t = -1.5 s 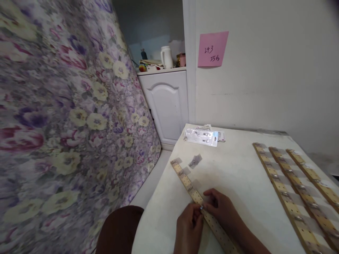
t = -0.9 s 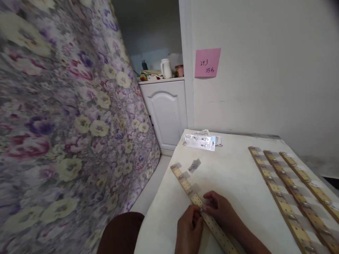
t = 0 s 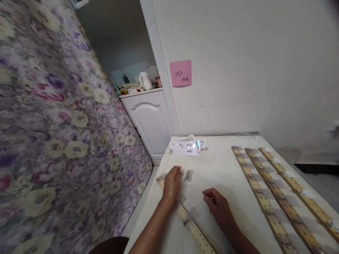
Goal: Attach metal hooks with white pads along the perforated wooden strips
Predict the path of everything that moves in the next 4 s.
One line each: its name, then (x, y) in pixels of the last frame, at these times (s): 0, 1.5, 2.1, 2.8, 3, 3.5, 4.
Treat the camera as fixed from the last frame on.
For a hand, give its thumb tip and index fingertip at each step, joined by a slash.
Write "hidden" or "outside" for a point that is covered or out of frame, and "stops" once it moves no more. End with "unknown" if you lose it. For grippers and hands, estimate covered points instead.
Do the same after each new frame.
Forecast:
metal hook with translucent pad: (182, 174) (199, 200) (206, 228) (207, 240) (207, 242) (208, 245) (209, 245)
left hand: (179, 172)/(182, 169) (199, 206)/(198, 213) (189, 229)/(190, 237) outside/(200, 252) outside outside/(203, 252) (201, 253)/(206, 252)
right hand: (206, 197)/(204, 197) (203, 204)/(198, 203) (204, 222)/(209, 222) (208, 233)/(210, 231) (209, 238)/(209, 232) (210, 239)/(212, 236) (210, 239)/(212, 234)

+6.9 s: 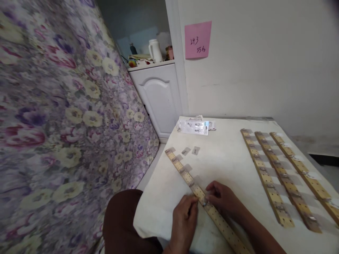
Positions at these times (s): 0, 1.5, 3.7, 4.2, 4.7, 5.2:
perforated wooden strip: (201, 195) (198, 197) (193, 193) stops
metal hook with translucent pad: (205, 202) (197, 196) stops
metal hook with translucent pad: (186, 151) (186, 151) (191, 157) (202, 181) (217, 214) (207, 210)
left hand: (196, 204)/(202, 201) (192, 202)/(198, 203) (188, 158)/(188, 161) (222, 238)/(224, 239) (205, 227)/(206, 233) (200, 219)/(201, 221)
right hand: (208, 198)/(208, 193) (227, 237)/(228, 226) unknown

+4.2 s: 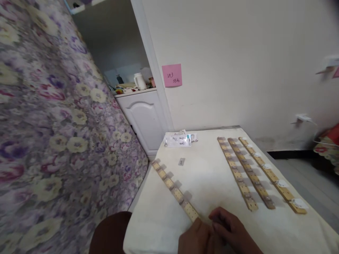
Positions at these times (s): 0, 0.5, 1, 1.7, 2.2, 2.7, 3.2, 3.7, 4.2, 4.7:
metal hook with translucent pad: (187, 188) (202, 216) (193, 215) stops
left hand: (207, 237)/(209, 238) (192, 231)/(194, 236) (189, 225)/(190, 227) (189, 223)/(192, 219) (189, 221)/(194, 218) (187, 222)/(189, 222) (186, 222)/(189, 223) (188, 226)/(192, 220) (186, 230)/(193, 219) (186, 230)/(193, 219)
right hand: (212, 224)/(212, 223) (202, 209)/(202, 208) (196, 207)/(196, 208) stops

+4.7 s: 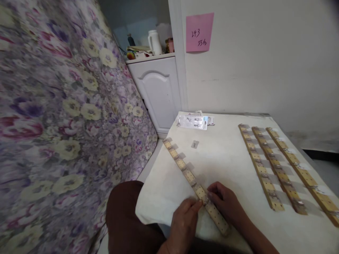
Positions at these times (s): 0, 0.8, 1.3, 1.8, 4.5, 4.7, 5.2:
metal hook with translucent pad: (195, 144) (195, 144) (195, 144) (195, 144) (215, 184) (220, 200) (222, 209)
left hand: (196, 211)/(205, 202) (196, 211)/(205, 202) (200, 210)/(205, 206) (201, 209)/(203, 210) (199, 199)/(199, 190) (213, 201)/(212, 189) (227, 213)/(228, 206)
right hand: (210, 193)/(210, 194) (211, 194)/(210, 194) (211, 194)/(211, 194) (209, 196)/(209, 191) (221, 187)/(225, 193) (223, 201)/(227, 205) (225, 213)/(229, 215)

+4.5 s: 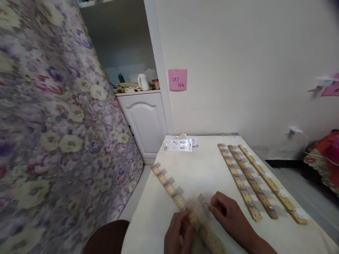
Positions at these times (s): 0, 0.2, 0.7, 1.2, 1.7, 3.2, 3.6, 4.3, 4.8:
metal hook with translucent pad: (204, 203) (209, 219) (212, 226) (214, 234) (218, 244) (221, 249) stops
left hand: (193, 224)/(192, 215) (205, 223)/(203, 210) (219, 234)/(219, 225) (217, 231)/(211, 227) outside/(210, 252) outside/(219, 249) outside/(220, 249) outside (216, 253)/outside
right hand: (211, 207)/(215, 213) (215, 221)/(218, 225) (217, 234)/(221, 235) (222, 237)/(221, 232) (224, 241)/(219, 234) (222, 242)/(218, 241) (222, 243)/(217, 240) (226, 251)/(217, 240) outside/(218, 242)

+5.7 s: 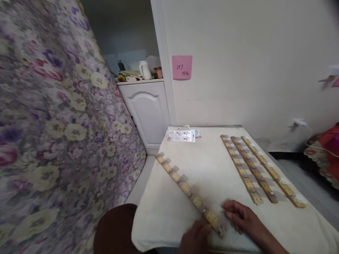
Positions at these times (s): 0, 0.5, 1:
left hand: (205, 230)/(212, 228) (171, 196)/(175, 195) (167, 197)/(171, 195)
right hand: (225, 212)/(224, 212) (199, 186)/(199, 189) (182, 191)/(187, 185)

